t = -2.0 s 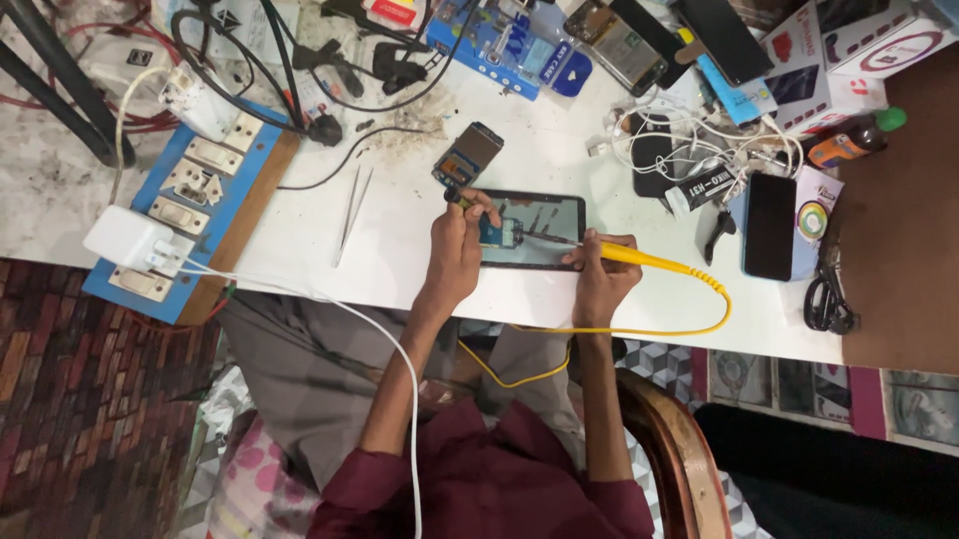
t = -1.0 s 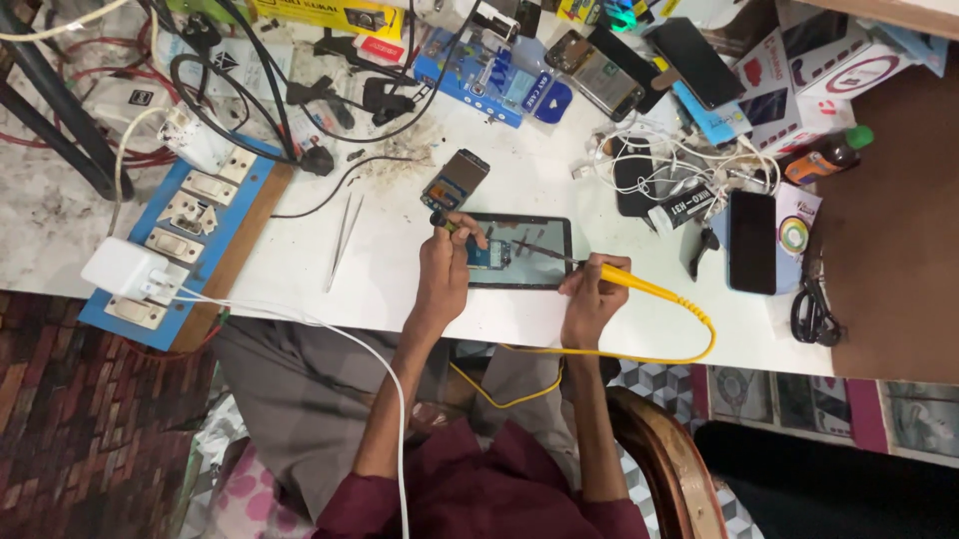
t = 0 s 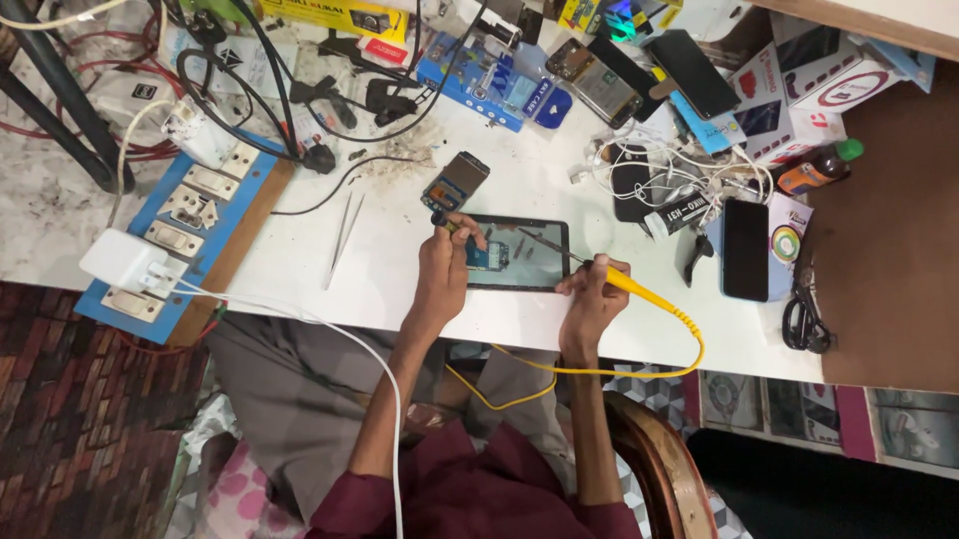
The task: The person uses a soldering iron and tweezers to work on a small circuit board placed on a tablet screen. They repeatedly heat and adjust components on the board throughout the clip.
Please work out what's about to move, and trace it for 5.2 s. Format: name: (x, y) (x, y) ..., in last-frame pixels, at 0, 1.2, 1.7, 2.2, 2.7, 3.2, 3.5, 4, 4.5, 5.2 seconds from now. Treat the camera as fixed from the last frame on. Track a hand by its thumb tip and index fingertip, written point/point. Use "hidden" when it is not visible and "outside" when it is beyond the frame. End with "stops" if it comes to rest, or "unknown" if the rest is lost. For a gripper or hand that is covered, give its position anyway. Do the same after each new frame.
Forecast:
green and black screwdriver: (450, 226) (449, 224) (449, 225) (457, 225) (467, 204) (472, 205) (471, 218) (460, 211) stops
left hand: (458, 227)/(473, 228) (459, 226)/(473, 227) (458, 227)/(473, 226) (467, 227)/(477, 225) (473, 210)/(484, 212) (479, 205)/(491, 209) (476, 219)/(488, 220) (468, 216)/(478, 212) (467, 218)/(485, 212) (466, 221)/(480, 227)
right hand: (601, 259)/(596, 267) (587, 255)/(584, 267) (585, 256)/(588, 273) (584, 256)/(585, 273) (582, 257)/(584, 274) (581, 255)/(584, 271) (577, 253)/(581, 268) (581, 258)/(585, 273) stops

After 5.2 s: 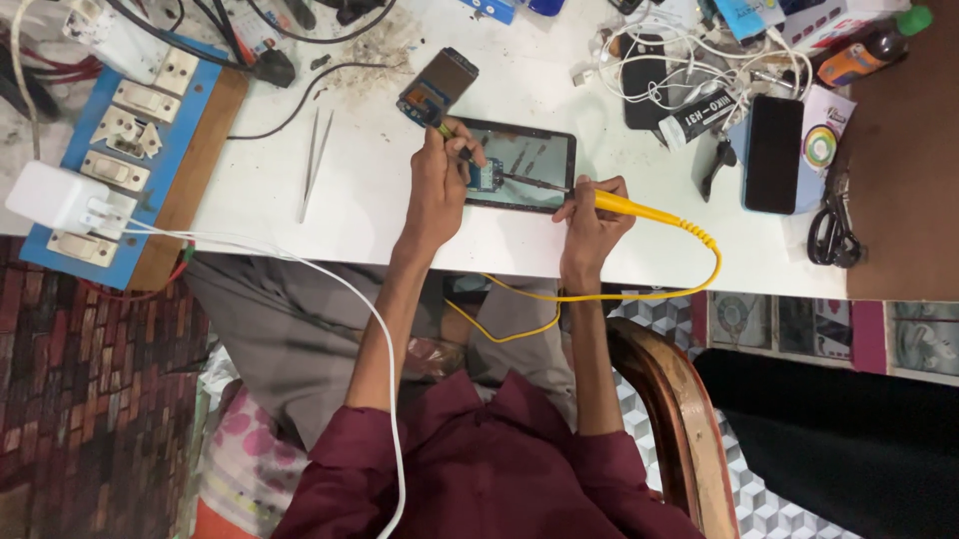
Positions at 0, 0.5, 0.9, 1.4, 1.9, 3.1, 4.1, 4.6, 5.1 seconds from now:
yellow soldering iron: (605, 201) (605, 202) (618, 203) (625, 192) (610, 198) (609, 202) (603, 196) (617, 195) (626, 207)
green and black screwdriver: (445, 132) (447, 130) (426, 129) (428, 139) stops
left hand: (452, 136)/(468, 142) (454, 135)/(468, 141) (438, 129)/(456, 138) (439, 138)/(456, 140) (441, 153)/(458, 143) (441, 146)/(459, 150) (441, 162)/(459, 145) (444, 148)/(461, 149) (439, 157)/(458, 146)
right hand: (582, 177)/(584, 198) (585, 176)/(585, 199) (604, 177)/(594, 192) (613, 177)/(603, 171) (590, 177)/(590, 191) (588, 181)/(587, 194) (585, 173)/(588, 192) (602, 172)/(601, 178) (622, 182)/(610, 196)

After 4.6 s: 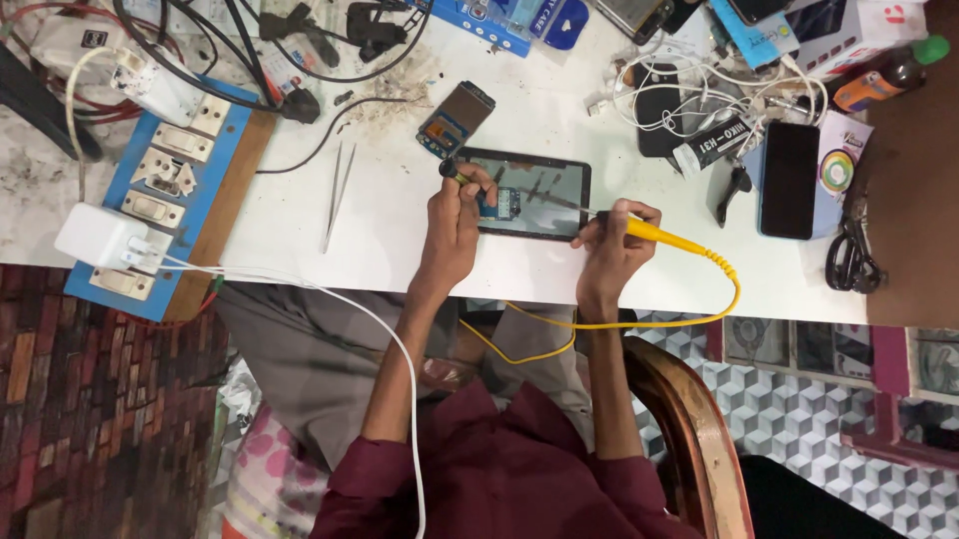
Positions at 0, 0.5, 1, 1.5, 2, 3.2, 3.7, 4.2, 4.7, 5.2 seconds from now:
yellow soldering iron: (635, 228) (645, 239) (641, 232) (597, 265) (616, 252) (641, 235) (620, 225) (617, 229) (621, 222) (621, 220)
green and black screwdriver: (460, 178) (458, 176) (460, 178) (456, 184) (493, 185) (464, 180) (447, 165) (455, 160) (449, 173) (449, 174)
small blue circuit board: (494, 202) (494, 202) (494, 202) (494, 202) (506, 200) (504, 216) (508, 223) (500, 226) stops
left hand: (467, 183)/(484, 184) (461, 191)/(480, 181) (463, 191)/(481, 185) (465, 183)/(482, 190) (501, 199)/(482, 174) (471, 210)/(451, 180) (459, 170)/(473, 165) (461, 175)/(476, 172) stops
right hand: (621, 205)/(619, 210) (641, 215)/(629, 228) (638, 214)/(624, 226) (578, 243)/(586, 250) (599, 229)/(607, 235) (629, 209)/(622, 219) (596, 209)/(601, 209) (598, 209)/(599, 219) (604, 205)/(600, 211) (601, 201)/(600, 209)

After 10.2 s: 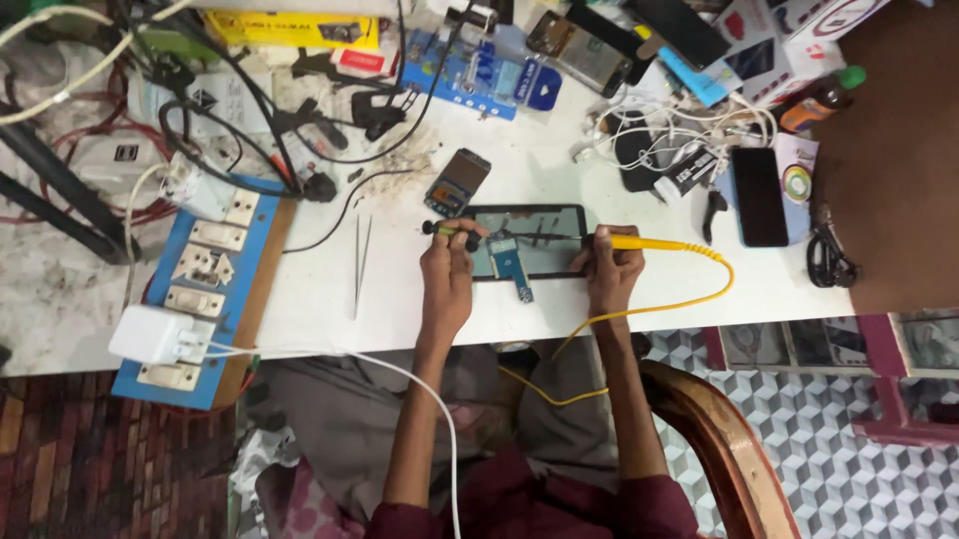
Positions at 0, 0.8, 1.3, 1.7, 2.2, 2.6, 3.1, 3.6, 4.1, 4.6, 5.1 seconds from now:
right hand: (603, 229)/(598, 236) (597, 232)/(594, 238) (593, 233)/(592, 240) (593, 233)/(590, 238) (620, 231)/(611, 239) (590, 236)/(588, 242) (592, 234)/(592, 239) (583, 235)/(583, 240) (581, 235)/(582, 240) (592, 235)/(590, 245) (591, 235)/(590, 242)

